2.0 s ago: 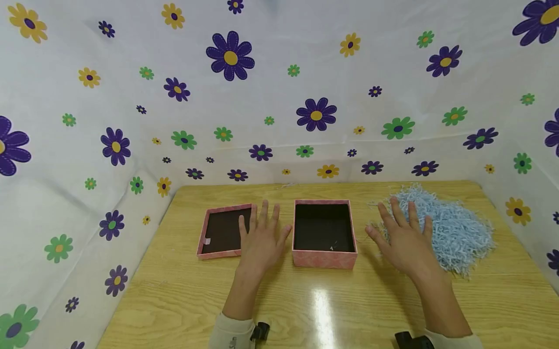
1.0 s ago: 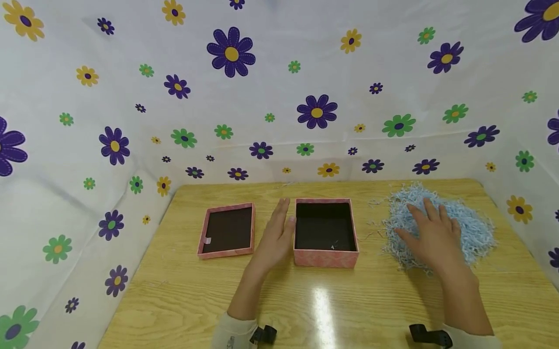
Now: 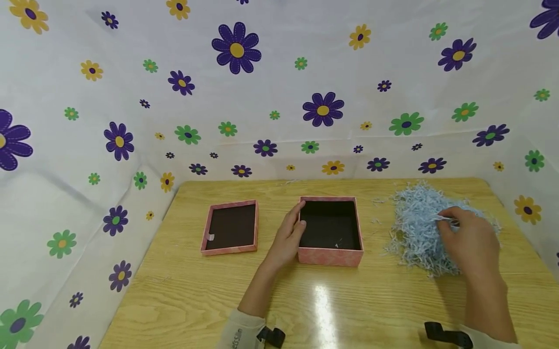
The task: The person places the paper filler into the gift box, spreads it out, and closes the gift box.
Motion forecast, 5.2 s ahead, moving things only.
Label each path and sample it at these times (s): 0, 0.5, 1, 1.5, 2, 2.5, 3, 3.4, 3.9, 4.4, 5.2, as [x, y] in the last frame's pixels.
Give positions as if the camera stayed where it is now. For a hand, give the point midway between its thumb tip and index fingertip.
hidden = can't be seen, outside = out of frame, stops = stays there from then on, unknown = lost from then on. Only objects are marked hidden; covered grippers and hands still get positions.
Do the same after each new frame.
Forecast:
clump of light blue shredded paper: [430, 213] [429, 212] [430, 202] [412, 178] [381, 141] [359, 103] [327, 165] [328, 209] [320, 223] stops
right hand: [436, 216] [453, 204] [456, 178] [437, 145] [412, 102] [394, 49] [349, 132] [343, 183] [326, 205] [360, 195] [415, 205]

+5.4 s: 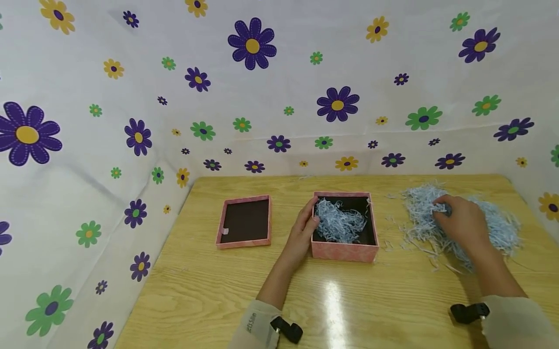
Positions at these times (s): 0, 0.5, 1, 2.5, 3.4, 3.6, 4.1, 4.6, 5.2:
clump of light blue shredded paper: [428, 206] [438, 195] [449, 174] [358, 165] [332, 215] [329, 215] [329, 214] [339, 220] [339, 220]
right hand: [430, 205] [451, 183] [467, 163] [373, 150] [340, 220] [333, 226] [326, 232] [351, 218] [467, 200]

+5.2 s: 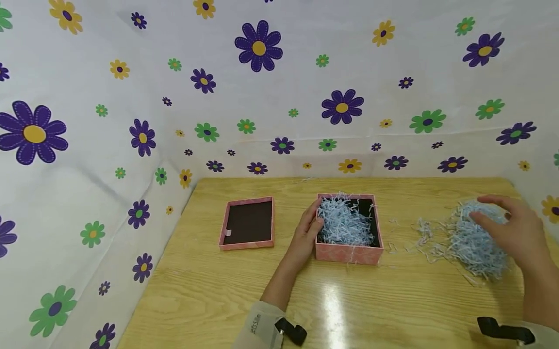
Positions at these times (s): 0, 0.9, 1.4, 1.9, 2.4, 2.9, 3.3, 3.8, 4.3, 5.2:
clump of light blue shredded paper: [479, 223] [480, 221] [500, 197] [473, 169] [413, 153] [359, 170] [350, 206] [339, 217] [340, 219] [332, 220]
right hand: [471, 203] [491, 215] [507, 191] [475, 165] [420, 154] [367, 174] [358, 202] [344, 220] [345, 213] [331, 228]

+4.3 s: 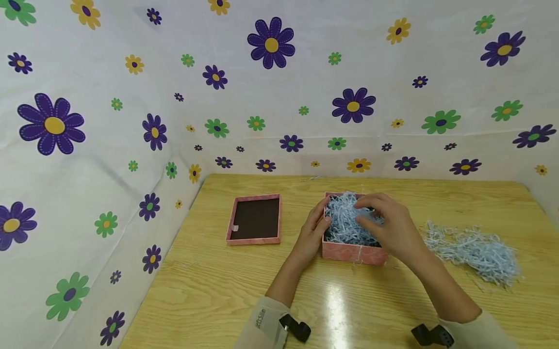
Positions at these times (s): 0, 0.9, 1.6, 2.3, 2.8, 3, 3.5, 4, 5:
clump of light blue shredded paper: [348, 218] [340, 220] [354, 223] [354, 223] [338, 224] [337, 225] [354, 224] stops
clump of light blue shredded paper: [482, 254] [482, 254] [482, 254] [482, 254] [482, 254] [482, 254] [482, 254] [459, 248] [440, 227]
right hand: [354, 213] [339, 227] [348, 190] [349, 191] [333, 222] [332, 225] [386, 207] [433, 242] [446, 199]

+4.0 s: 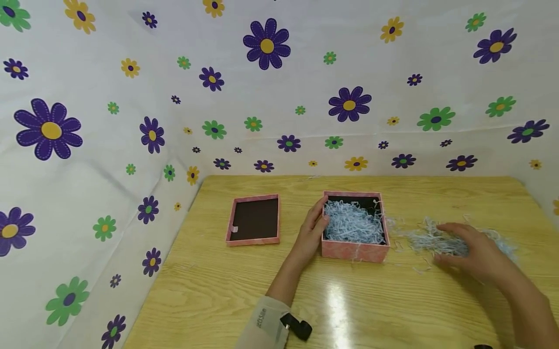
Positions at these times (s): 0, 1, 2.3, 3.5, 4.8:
clump of light blue shredded paper: [456, 243] [437, 222] [356, 213] [339, 221] [350, 219]
right hand: [431, 238] [443, 195] [358, 198] [337, 217] [358, 198]

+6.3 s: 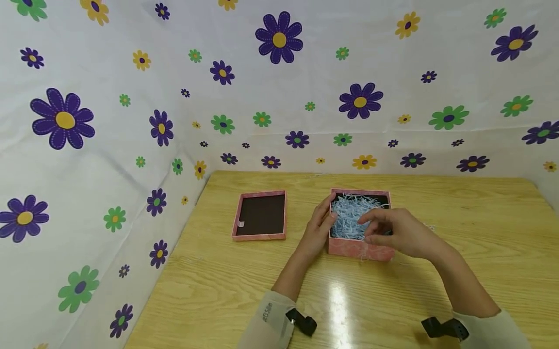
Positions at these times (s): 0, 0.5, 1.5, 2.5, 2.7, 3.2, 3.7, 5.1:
small tuft of light blue paper shreds: [429, 228] [429, 228] [429, 228] [412, 231] [411, 234] [411, 220] [353, 206] hidden
left hand: [335, 202] [334, 201] [334, 202] [335, 202] [335, 202] [335, 202] [331, 199] [323, 195]
right hand: [361, 231] [358, 208] [356, 205] [403, 230] [406, 233] [408, 216] [354, 209] [343, 212]

